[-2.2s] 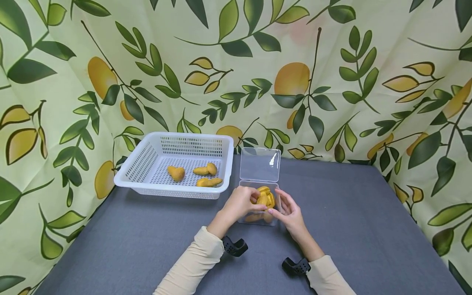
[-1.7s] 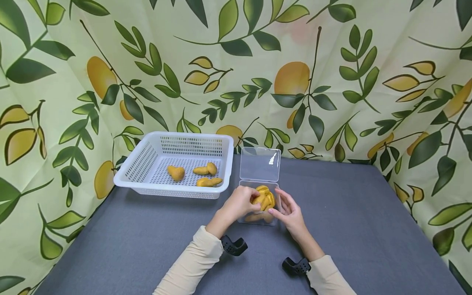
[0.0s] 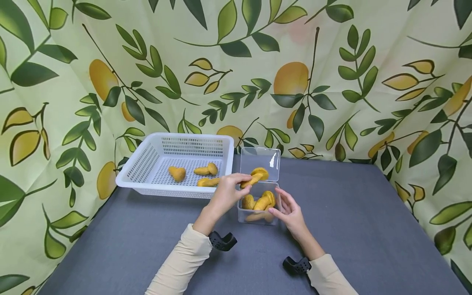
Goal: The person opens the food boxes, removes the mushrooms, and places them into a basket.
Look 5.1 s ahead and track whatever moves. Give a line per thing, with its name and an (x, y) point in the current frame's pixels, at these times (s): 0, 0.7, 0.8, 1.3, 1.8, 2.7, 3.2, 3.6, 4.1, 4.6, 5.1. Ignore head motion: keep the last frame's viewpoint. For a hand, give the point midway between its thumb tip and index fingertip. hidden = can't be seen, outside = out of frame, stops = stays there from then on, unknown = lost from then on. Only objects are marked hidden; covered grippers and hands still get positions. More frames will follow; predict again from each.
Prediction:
yellow mushroom with slender stem: (255, 177) (221, 162) (216, 162) (201, 160) (187, 175) stops
left hand: (253, 184) (219, 169) (215, 168) (200, 167) (190, 168) (206, 170) (221, 175) (236, 182) (255, 193) (267, 196) (267, 196)

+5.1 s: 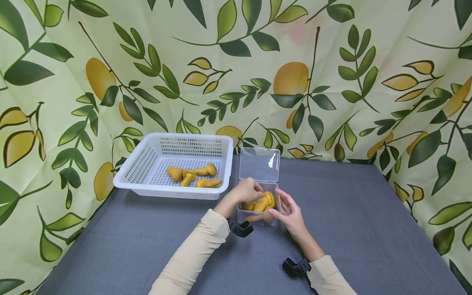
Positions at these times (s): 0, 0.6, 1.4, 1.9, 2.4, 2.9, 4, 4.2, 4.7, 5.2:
yellow mushroom with thick stem: (264, 202) (265, 201) (266, 200) (265, 196) (260, 189) (251, 186) (219, 171) (212, 167) (209, 171) (207, 170)
left hand: (267, 197) (268, 202) (270, 200) (268, 196) (263, 190) (254, 185) (218, 169) (212, 166) (200, 166) (203, 166)

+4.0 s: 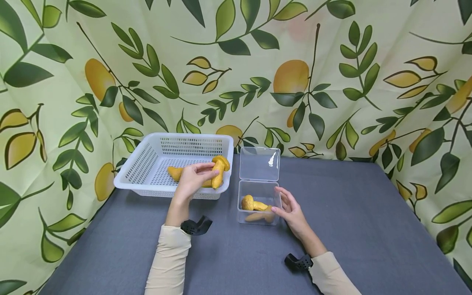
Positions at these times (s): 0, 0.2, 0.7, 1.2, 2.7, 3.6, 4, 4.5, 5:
yellow mushroom with thick stem: (219, 170) (212, 167) (209, 171) stops
left hand: (218, 169) (212, 166) (200, 166) (203, 166) (249, 187) (273, 203) (275, 207) stops

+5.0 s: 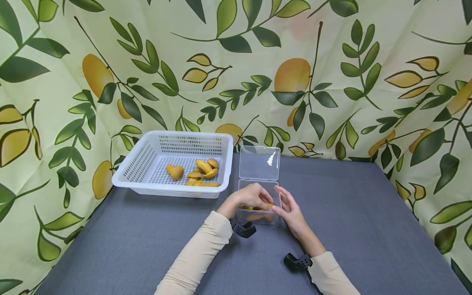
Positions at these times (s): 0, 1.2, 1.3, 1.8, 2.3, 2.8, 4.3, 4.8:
yellow mushroom with wide cap: (260, 215) (264, 210) (264, 210) (264, 210) (264, 211) (265, 208) (252, 179) (238, 170)
left hand: (275, 209) (270, 192) (270, 195) (270, 208) (269, 208) (271, 204) (254, 173) (237, 162)

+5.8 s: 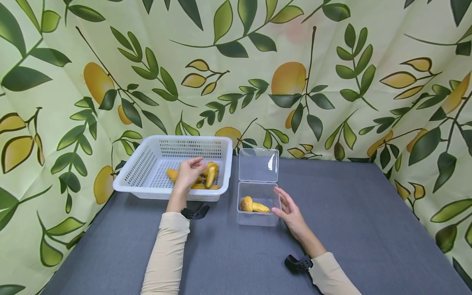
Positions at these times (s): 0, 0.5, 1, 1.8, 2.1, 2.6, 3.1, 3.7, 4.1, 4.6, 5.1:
yellow mushroom with brownish cap: (253, 206) (253, 206) (253, 206) (253, 206) (253, 206) (253, 206) (253, 206) (258, 211) stops
left hand: (206, 161) (207, 163) (213, 165) (236, 179) (243, 180) (259, 190) (262, 195) (260, 198) (258, 202) (258, 208) (259, 212)

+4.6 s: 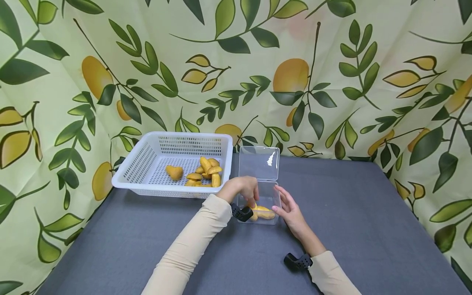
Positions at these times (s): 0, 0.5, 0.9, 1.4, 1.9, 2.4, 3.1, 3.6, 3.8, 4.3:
yellow mushroom with brownish cap: (260, 211) (260, 212) (260, 212) (261, 211) (259, 205) (259, 196) (250, 173) (234, 165) (228, 162) (216, 164)
left hand: (258, 206) (259, 210) (257, 211) (259, 211) (259, 206) (256, 196) (246, 176) (230, 168) (224, 166) (212, 166)

